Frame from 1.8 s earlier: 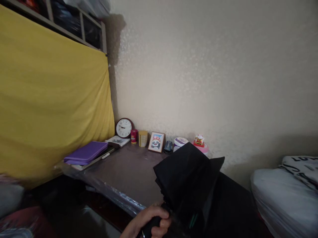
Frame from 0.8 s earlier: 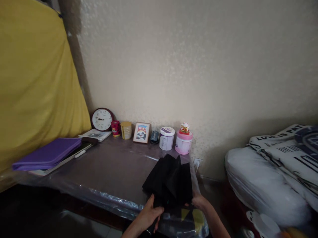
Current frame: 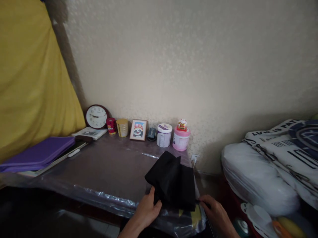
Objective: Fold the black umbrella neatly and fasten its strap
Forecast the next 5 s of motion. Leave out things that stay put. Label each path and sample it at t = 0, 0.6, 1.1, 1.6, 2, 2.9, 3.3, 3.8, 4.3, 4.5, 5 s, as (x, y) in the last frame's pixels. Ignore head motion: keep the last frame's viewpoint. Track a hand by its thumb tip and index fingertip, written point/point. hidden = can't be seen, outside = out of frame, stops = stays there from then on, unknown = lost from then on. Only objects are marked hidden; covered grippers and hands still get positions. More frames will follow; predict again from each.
black folding umbrella: (171, 182) (173, 189) (172, 186) (172, 186) (173, 185) (172, 187) (174, 184) stops
left hand: (160, 200)/(157, 187) (157, 206)/(156, 187) (157, 207)/(156, 187) (157, 210)/(165, 187) (157, 213)/(164, 186) (159, 204)/(158, 183) (157, 195)/(158, 177) (156, 199)/(157, 179) (157, 203)/(156, 182) (157, 204)/(156, 182) (163, 206)/(158, 185)
right hand: (202, 201)/(198, 202) (174, 168)/(167, 164) (167, 162)/(164, 163) (164, 164)/(163, 166) (166, 174)/(163, 171) (172, 168)/(170, 167) (150, 224)/(149, 205) (153, 221)/(150, 210) (168, 223)/(161, 213) (196, 189)/(195, 184) (190, 183)/(193, 181)

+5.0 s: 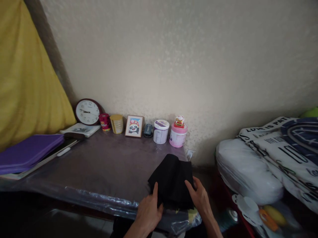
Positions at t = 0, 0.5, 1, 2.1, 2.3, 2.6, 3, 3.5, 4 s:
right hand: (187, 181)/(190, 178) (167, 167)/(169, 161) (159, 172)/(163, 163) (160, 178)/(155, 178) (160, 170)/(157, 171) (164, 159)/(163, 161) (185, 159)/(185, 157) (190, 179)/(189, 177) (180, 173)/(179, 166)

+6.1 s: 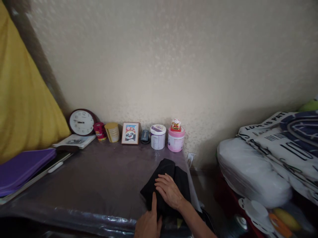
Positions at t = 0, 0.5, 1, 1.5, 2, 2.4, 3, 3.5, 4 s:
left hand: (158, 216)/(153, 194) (157, 216)/(152, 194) (157, 215)/(151, 196) (158, 212)/(151, 194) (159, 212)/(151, 195) (158, 212)/(150, 194) (158, 214)/(151, 195) (157, 216)/(150, 196) (159, 224)/(159, 193)
right hand: (158, 188)/(154, 186) (164, 163)/(161, 162) (173, 169)/(171, 165) (189, 178)/(187, 181) (188, 180)/(185, 179) (186, 174)/(183, 172) (165, 163)/(165, 161) (160, 166)/(161, 165) (159, 168)/(160, 165)

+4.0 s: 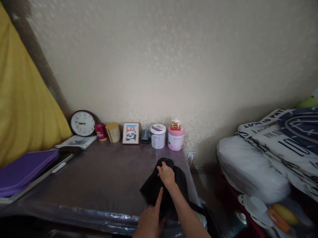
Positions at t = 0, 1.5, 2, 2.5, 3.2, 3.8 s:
black folding umbrella: (163, 186) (173, 187) stops
left hand: (161, 220)/(160, 190) (157, 212)/(157, 184) unknown

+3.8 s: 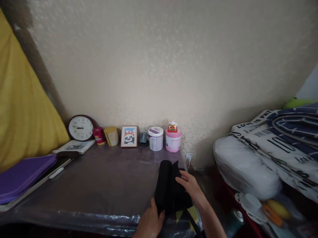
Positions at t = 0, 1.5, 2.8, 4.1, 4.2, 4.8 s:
left hand: (161, 210)/(154, 199) (161, 219)/(160, 198) (161, 216)/(155, 196) stops
right hand: (176, 178)/(175, 172) (154, 190)/(150, 191) (189, 178)/(188, 177) (165, 178)/(165, 172) (162, 179)/(163, 172) (154, 185)/(154, 179)

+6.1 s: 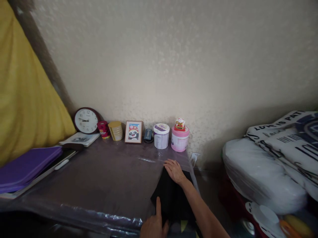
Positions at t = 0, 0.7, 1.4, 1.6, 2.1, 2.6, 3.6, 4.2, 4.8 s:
left hand: (164, 222)/(157, 198) (165, 219)/(157, 198) (163, 219)/(157, 198) (163, 219)/(156, 198) (164, 219)/(155, 201) (165, 222)/(160, 197) (161, 216)/(155, 194) (159, 211)/(154, 195) (160, 212)/(154, 195)
right hand: (167, 167)/(163, 166) (190, 184)/(189, 183) (164, 180)/(167, 172) (161, 181)/(164, 172) (159, 184)/(158, 179) (160, 183)/(157, 182) (164, 172)/(160, 171) (186, 180)/(184, 174) (187, 185)/(186, 183)

